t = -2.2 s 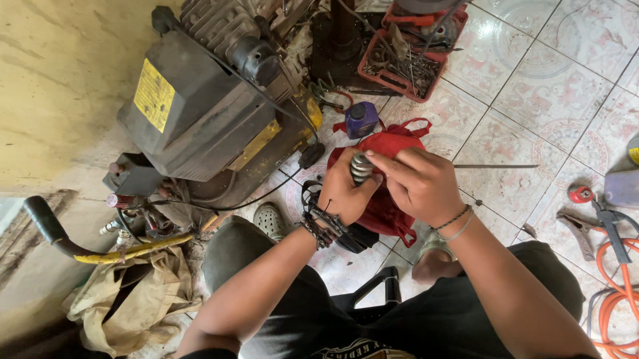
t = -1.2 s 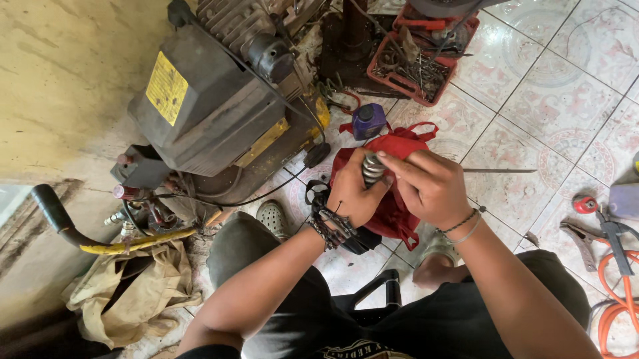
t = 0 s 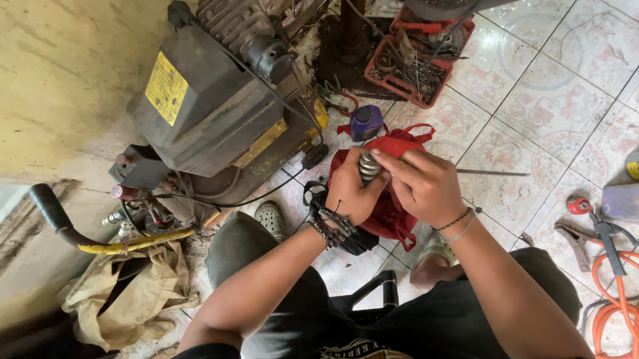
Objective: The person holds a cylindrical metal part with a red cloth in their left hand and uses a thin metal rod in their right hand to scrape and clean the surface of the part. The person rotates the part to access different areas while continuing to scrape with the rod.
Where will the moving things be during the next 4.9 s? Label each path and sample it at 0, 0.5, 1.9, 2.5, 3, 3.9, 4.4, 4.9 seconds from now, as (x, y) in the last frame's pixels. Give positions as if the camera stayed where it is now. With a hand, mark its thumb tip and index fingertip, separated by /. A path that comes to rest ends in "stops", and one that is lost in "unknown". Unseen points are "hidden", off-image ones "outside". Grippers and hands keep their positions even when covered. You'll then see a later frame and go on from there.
silver coil spring: (365, 175) (369, 176) (355, 182) (364, 184) stops
left hand: (385, 174)/(377, 161) (383, 176)/(377, 162) (380, 175)/(376, 175) (387, 181)/(386, 182) (391, 188)/(390, 190) (391, 185)/(393, 186) (394, 175)/(391, 186) (387, 185)/(388, 187)
right hand: (400, 166)/(376, 156) (398, 166)/(368, 152) (410, 168)/(389, 160) (401, 171)/(380, 161) (395, 174)/(369, 164) (396, 174)/(373, 164) (394, 176)/(370, 168) (404, 175)/(376, 168)

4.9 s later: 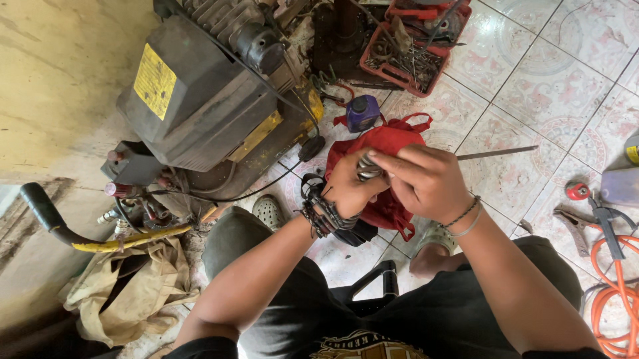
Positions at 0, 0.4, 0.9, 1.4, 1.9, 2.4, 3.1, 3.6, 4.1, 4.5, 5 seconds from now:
silver coil spring: (362, 178) (361, 176) (361, 175) (361, 175) (355, 170) (348, 168) (336, 169) (347, 160) (350, 166) (349, 166) (348, 178)
thin hacksaw blade: (451, 159) (450, 157) (454, 158) (448, 158) (469, 156) (477, 152) (432, 172) (445, 169) (446, 169) (444, 165) (474, 154)
left hand: (384, 175)/(385, 177) (384, 172)/(384, 177) (385, 173)/(382, 174) (386, 156)/(385, 171) (377, 165)/(374, 166) (369, 162)/(366, 156) (354, 169)/(362, 150) (359, 165)/(359, 143) (359, 163)/(364, 154) (359, 165)/(363, 154) (366, 169)/(368, 160)
right hand: (400, 164)/(371, 157) (398, 162)/(371, 151) (405, 157)/(382, 148) (395, 159)/(372, 150) (404, 155)/(379, 144) (430, 140)/(411, 129) (404, 157)/(394, 154) (421, 141)/(408, 139) (393, 160)/(381, 149) (393, 156)/(377, 144) (413, 144)/(395, 136)

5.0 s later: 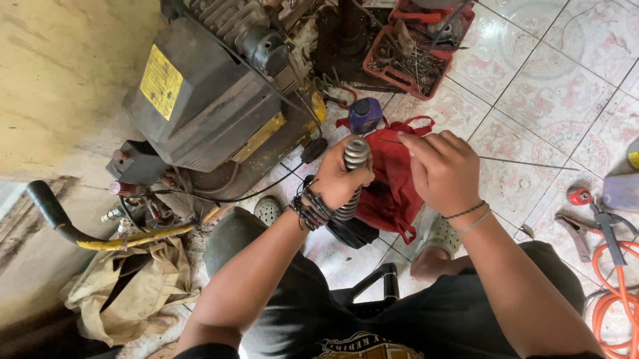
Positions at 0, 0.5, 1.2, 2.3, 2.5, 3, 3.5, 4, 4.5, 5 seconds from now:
silver coil spring: (351, 179) (355, 174) (358, 174) (356, 158) (359, 157) (355, 157) (351, 172) (358, 178) (361, 175) (365, 168)
thin hacksaw blade: (477, 157) (458, 158) (444, 165) (445, 189) (454, 182) (479, 158) (464, 150) (476, 145) (458, 150) (444, 163)
left hand: (369, 170)/(372, 161) (375, 173)/(379, 169) (379, 175)/(381, 168) (372, 155)/(366, 140) (370, 158)/(364, 140) (368, 156)/(366, 143) (367, 162)/(367, 152) (379, 172)/(383, 161) (380, 166)/(381, 153) (392, 157)/(389, 158)
right hand: (416, 146)/(399, 138) (402, 158)/(382, 150) (416, 153)/(399, 141) (409, 172)/(393, 157) (418, 161)/(407, 148) (419, 143)/(404, 137) (433, 136)/(418, 127) (421, 143)/(404, 138) (427, 136)/(415, 124) (418, 138)/(405, 136)

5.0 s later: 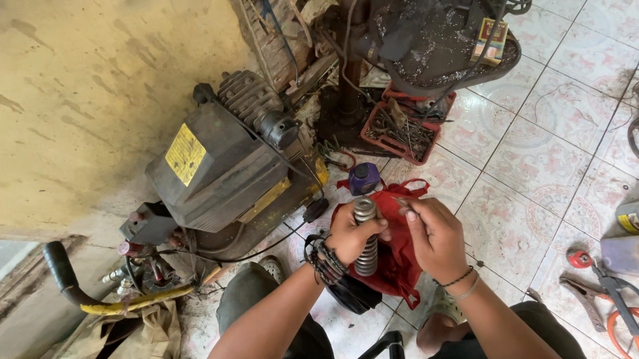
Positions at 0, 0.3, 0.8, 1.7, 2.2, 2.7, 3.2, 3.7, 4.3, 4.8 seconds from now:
silver coil spring: (365, 234) (360, 231) (370, 216) (357, 238) (363, 239) (365, 246) (361, 249) (372, 261) stops
thin hacksaw blade: (438, 231) (433, 233) (434, 240) (448, 266) (468, 256) (479, 246) (464, 254) (468, 248) (452, 247) (455, 249)
left hand: (390, 224)/(387, 225) (382, 217)/(374, 220) (380, 216)/(377, 205) (379, 244)/(373, 219) (386, 235)/(376, 238) (388, 244)/(382, 247) (387, 254)/(382, 255) (389, 272)/(381, 259) (393, 273)/(385, 261) (394, 273)/(388, 263)
right hand: (413, 208)/(401, 206) (402, 216)/(396, 210) (404, 213)/(396, 210) (427, 243)/(414, 231) (419, 240)/(404, 230) (423, 228)/(406, 220) (432, 229)/(421, 222) (430, 247)/(414, 245) (420, 248)/(406, 251) (421, 249)/(408, 254)

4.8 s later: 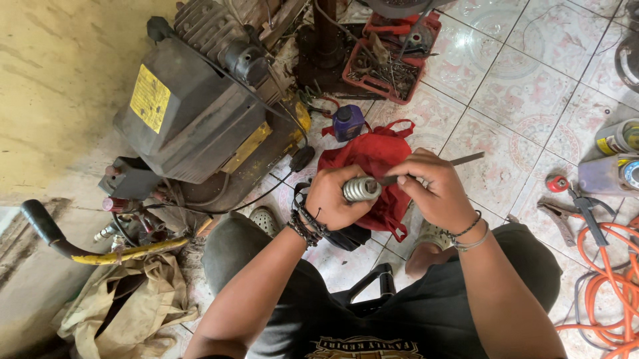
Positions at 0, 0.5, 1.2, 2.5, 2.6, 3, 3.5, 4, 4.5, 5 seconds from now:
thin hacksaw blade: (431, 169) (434, 171) (444, 175) (449, 180) (452, 180) (451, 178) (451, 179) (451, 179) (442, 175) (450, 166)
left hand: (374, 198)/(368, 190) (372, 191)/(364, 187) (372, 186)/(366, 183) (376, 188)/(369, 184) (375, 188)/(369, 184) (374, 187)/(367, 183) (375, 188)/(370, 184) (375, 186)/(367, 180) (372, 177)/(364, 186) (377, 188)/(373, 193)
right hand: (398, 172)/(386, 179) (396, 173)/(386, 176) (401, 174)/(390, 174) (401, 184)/(393, 181) (403, 179)/(395, 175) (403, 180)/(394, 181) (403, 180)/(393, 183) (403, 175)/(392, 176) (410, 165)/(396, 161) (399, 168)/(384, 166)

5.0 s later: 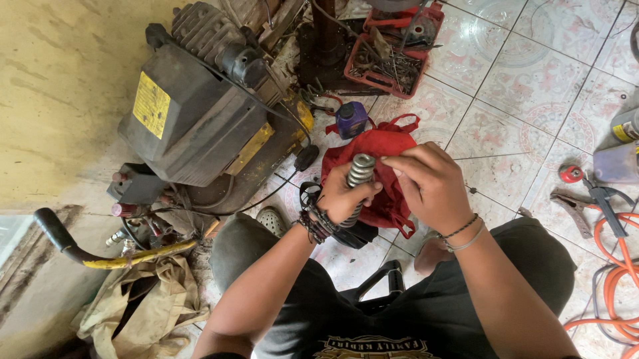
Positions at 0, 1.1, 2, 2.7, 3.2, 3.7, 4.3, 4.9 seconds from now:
thin hacksaw blade: (452, 160) (446, 153) (447, 158) (442, 159) (436, 159) (444, 158) (449, 159) (437, 160)
right hand: (400, 164)/(385, 162) (399, 161)/(384, 160) (397, 164)/(383, 162) (396, 158)/(385, 157) (389, 157)/(377, 157) (399, 155)/(386, 153) (398, 158)/(386, 154) (392, 160)/(388, 158)

